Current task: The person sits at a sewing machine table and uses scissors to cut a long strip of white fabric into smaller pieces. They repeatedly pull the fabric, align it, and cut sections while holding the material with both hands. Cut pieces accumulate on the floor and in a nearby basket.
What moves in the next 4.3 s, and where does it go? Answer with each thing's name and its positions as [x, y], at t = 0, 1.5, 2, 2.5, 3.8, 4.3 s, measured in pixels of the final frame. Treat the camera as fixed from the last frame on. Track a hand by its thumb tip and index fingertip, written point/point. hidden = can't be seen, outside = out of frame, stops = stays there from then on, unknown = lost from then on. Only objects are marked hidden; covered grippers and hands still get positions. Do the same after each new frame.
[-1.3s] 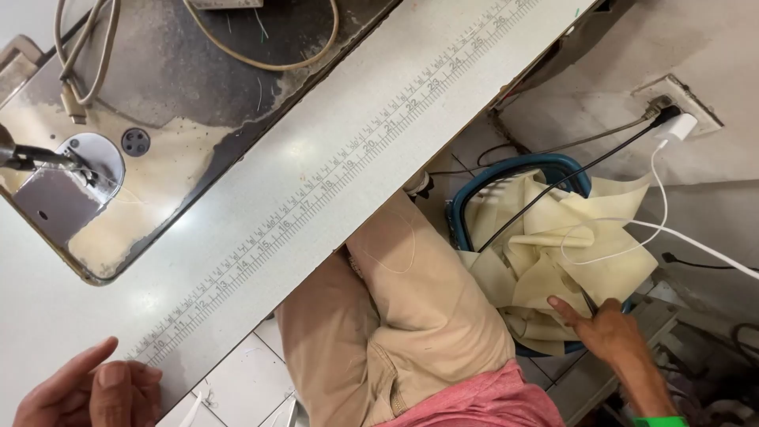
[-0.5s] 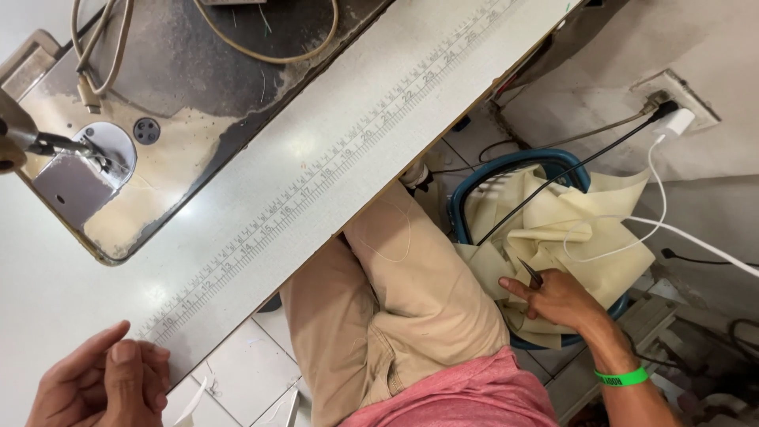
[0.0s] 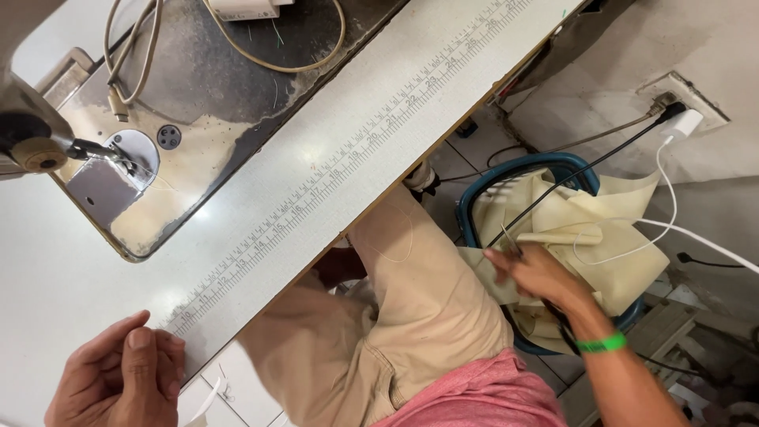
black scissors: [519, 254] [614, 194] [578, 322] [492, 317] [497, 224] [533, 246]
cream fabric piece: [522, 270] [553, 261] outside outside [516, 208] [495, 215]
left hand: [138, 324]/[144, 316] [135, 331]/[140, 320] [313, 419]/outside outside/[308, 417] [367, 371]/[357, 331] [323, 393]/[325, 364]
right hand: [484, 250]/[503, 284] [557, 192]/[555, 203] [505, 381]/[487, 322] [453, 345]/[454, 340] [489, 237]/[502, 220] [484, 214]/[518, 208]

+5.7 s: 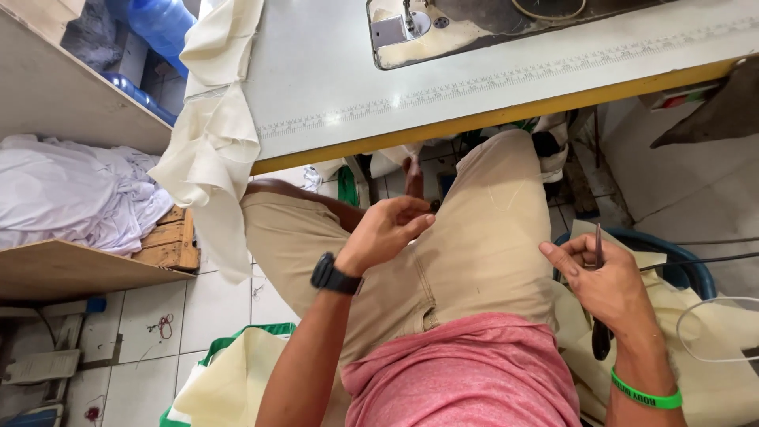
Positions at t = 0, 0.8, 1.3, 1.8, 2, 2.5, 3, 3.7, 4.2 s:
black scissors: [600, 291] [631, 267] [634, 274] [623, 291] [600, 313] [552, 288] [498, 292] [466, 279] [508, 331]
long strip of white fabric pieces: [213, 130] [213, 130] [216, 102] [235, 90] [237, 101] [321, 284] [328, 279] [325, 280] [284, 302]
left hand: [433, 219]/[430, 210] [240, 148]/[232, 126] [219, 136]/[209, 130] [247, 119]/[235, 127] [267, 137]/[255, 152] [344, 400]/[318, 408] [348, 290]/[335, 283] [350, 311]/[353, 295] [341, 354]/[342, 297]
right hand: [546, 247]/[561, 271] [613, 261]/[608, 255] [594, 281]/[585, 255] [606, 266]/[606, 271] [589, 257]/[575, 283] [539, 278]/[523, 258] [491, 282]/[471, 257] [455, 284]/[441, 276] [457, 341]/[469, 304]

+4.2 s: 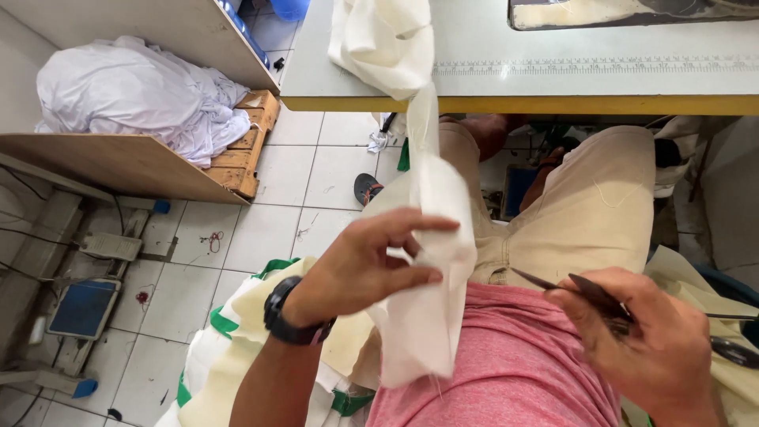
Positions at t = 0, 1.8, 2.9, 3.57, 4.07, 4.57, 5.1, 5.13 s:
black scissors: [617, 311] [479, 284] [503, 263] [556, 291] [552, 300] [479, 297] [478, 277] [479, 274]
long strip of white fabric pieces: [425, 208] hidden [399, 186] [404, 175] [390, 202] [378, 222] [403, 203] [403, 204]
right hand: [551, 307]/[574, 275] [422, 289]/[430, 265] [433, 249]/[447, 225] [445, 253]/[447, 216] [510, 289]/[507, 267] [414, 297]/[425, 274] [415, 277]/[426, 252] [417, 277]/[427, 249]

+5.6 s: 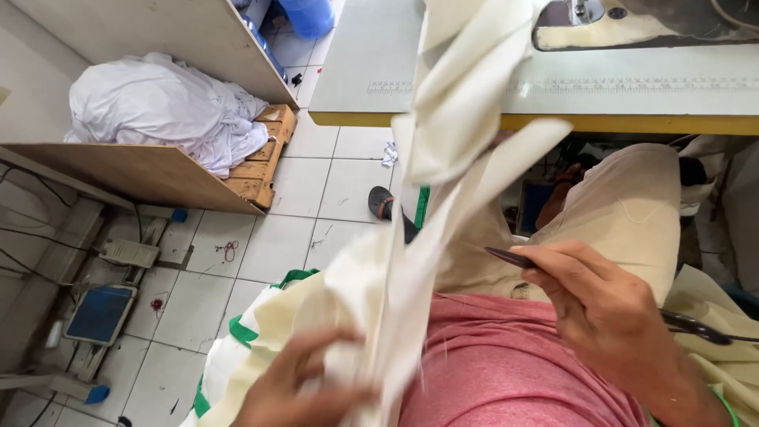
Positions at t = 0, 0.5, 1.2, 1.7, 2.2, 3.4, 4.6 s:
black scissors: [581, 288] [537, 344] [572, 331] [603, 314] [512, 314] [544, 284] [475, 291]
long strip of white fabric pieces: [427, 213] [446, 254] [472, 233] [453, 244] hidden [461, 211] [398, 248]
left hand: [352, 341]/[378, 334] outside [452, 289]/[487, 268] outside/[409, 426] unknown
right hand: [533, 278]/[515, 250] [478, 349]/[471, 314] [487, 317]/[494, 294] [567, 309]/[544, 277] [458, 310]/[465, 287] [454, 270]/[464, 244] [428, 336]/[423, 273]

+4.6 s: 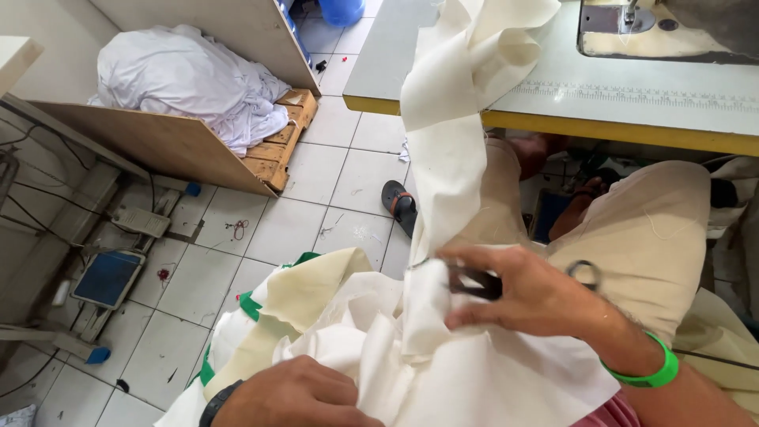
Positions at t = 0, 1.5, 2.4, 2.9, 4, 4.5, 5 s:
black scissors: [504, 285] [539, 294] [594, 303] [619, 294] [544, 284] [581, 285] [652, 280]
long strip of white fabric pieces: [439, 231] [447, 232] [434, 187] [458, 178] [521, 200] [501, 193] [524, 159]
left hand: outside outside/[367, 415] [414, 180]/[397, 171] [438, 223]/[439, 230] [501, 289]/[479, 290] [472, 267]/[441, 277] [473, 277]/[434, 282]
right hand: [453, 323]/[451, 262] [453, 291]/[459, 272] [535, 276]/[522, 249] [572, 263]/[561, 244] [492, 276]/[499, 266] [507, 254]/[509, 245] [509, 227]/[539, 174]

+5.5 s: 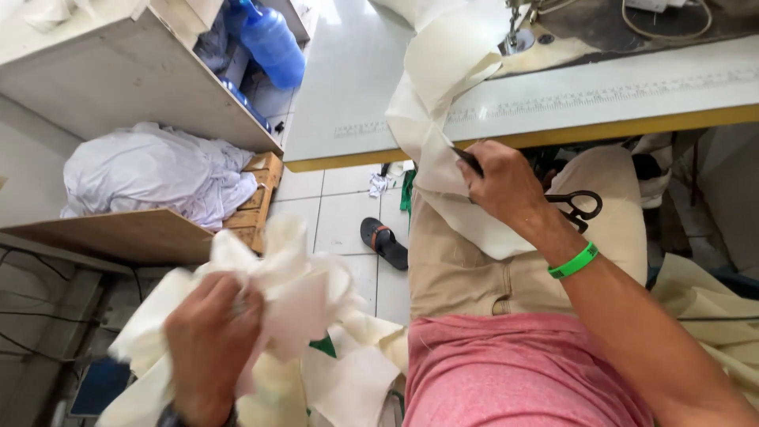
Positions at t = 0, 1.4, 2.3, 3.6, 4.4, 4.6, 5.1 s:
black scissors: [534, 192] [523, 321] [543, 322] [529, 201] [493, 299] [485, 370] [537, 320]
long strip of white fabric pieces: [439, 148] [410, 259] [427, 255] [438, 231] [399, 223] [406, 242] [406, 255]
left hand: [251, 283]/[240, 304] [381, 333]/[381, 306] [424, 332]/[431, 319] [420, 339]/[384, 349] [382, 247]/[383, 241] [410, 312]/[387, 330] [415, 318]/[427, 298]
right hand: [459, 166]/[465, 162] [510, 309]/[496, 292] [481, 329]/[489, 308] [461, 183]/[441, 139] [422, 320]/[423, 302] [434, 412]/[425, 384] [541, 326]/[513, 291]

